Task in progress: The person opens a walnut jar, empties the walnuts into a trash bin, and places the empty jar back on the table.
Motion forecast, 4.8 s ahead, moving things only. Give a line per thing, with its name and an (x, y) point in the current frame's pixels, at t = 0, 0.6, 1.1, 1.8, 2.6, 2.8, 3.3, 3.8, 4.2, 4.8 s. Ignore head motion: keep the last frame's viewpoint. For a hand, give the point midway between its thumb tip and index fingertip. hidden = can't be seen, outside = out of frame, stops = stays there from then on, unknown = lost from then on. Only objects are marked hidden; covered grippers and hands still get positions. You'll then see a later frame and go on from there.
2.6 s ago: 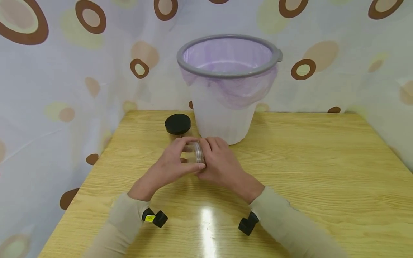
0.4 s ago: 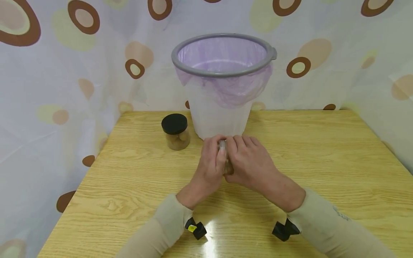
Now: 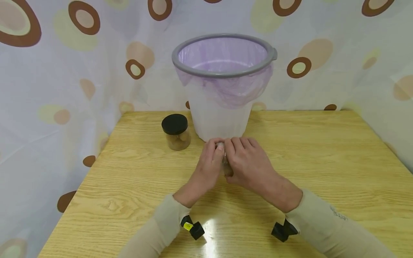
clear plastic jar lid: (223, 156) (224, 158) (223, 160) (225, 162) stops
left hand: (229, 142) (232, 153) (230, 153) (231, 159) (230, 158) (229, 157) (232, 161) (231, 157) (233, 161) (231, 157)

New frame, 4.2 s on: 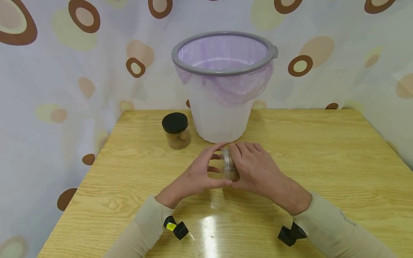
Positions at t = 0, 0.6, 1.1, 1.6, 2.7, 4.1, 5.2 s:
left hand: (233, 160) (231, 157) (230, 160) (231, 159) (235, 161) (230, 157) (229, 150)

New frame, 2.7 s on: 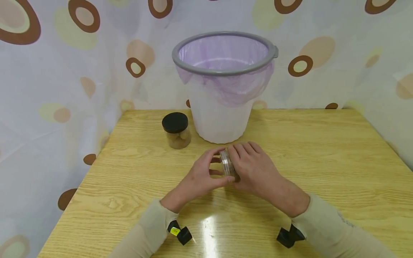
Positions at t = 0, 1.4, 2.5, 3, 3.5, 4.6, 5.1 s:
clear plastic jar: (234, 166) (232, 166) (234, 167) (235, 166) (242, 154) (252, 141) (262, 127)
clear plastic jar lid: (226, 164) (222, 165) (222, 161) (212, 150) (206, 174) (200, 178) (200, 178)
left hand: (235, 161) (230, 157) (229, 150) (221, 146) (216, 170) (205, 146) (191, 102)
right hand: (234, 164) (237, 163) (234, 166) (237, 164) (244, 153) (255, 142) (262, 128)

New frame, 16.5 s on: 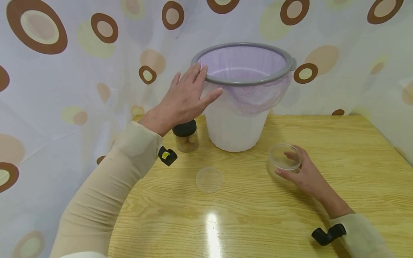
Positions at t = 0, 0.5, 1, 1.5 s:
left hand: (218, 80) (213, 80) (197, 83) unknown
right hand: (286, 156) (291, 153) (282, 145) (264, 141)

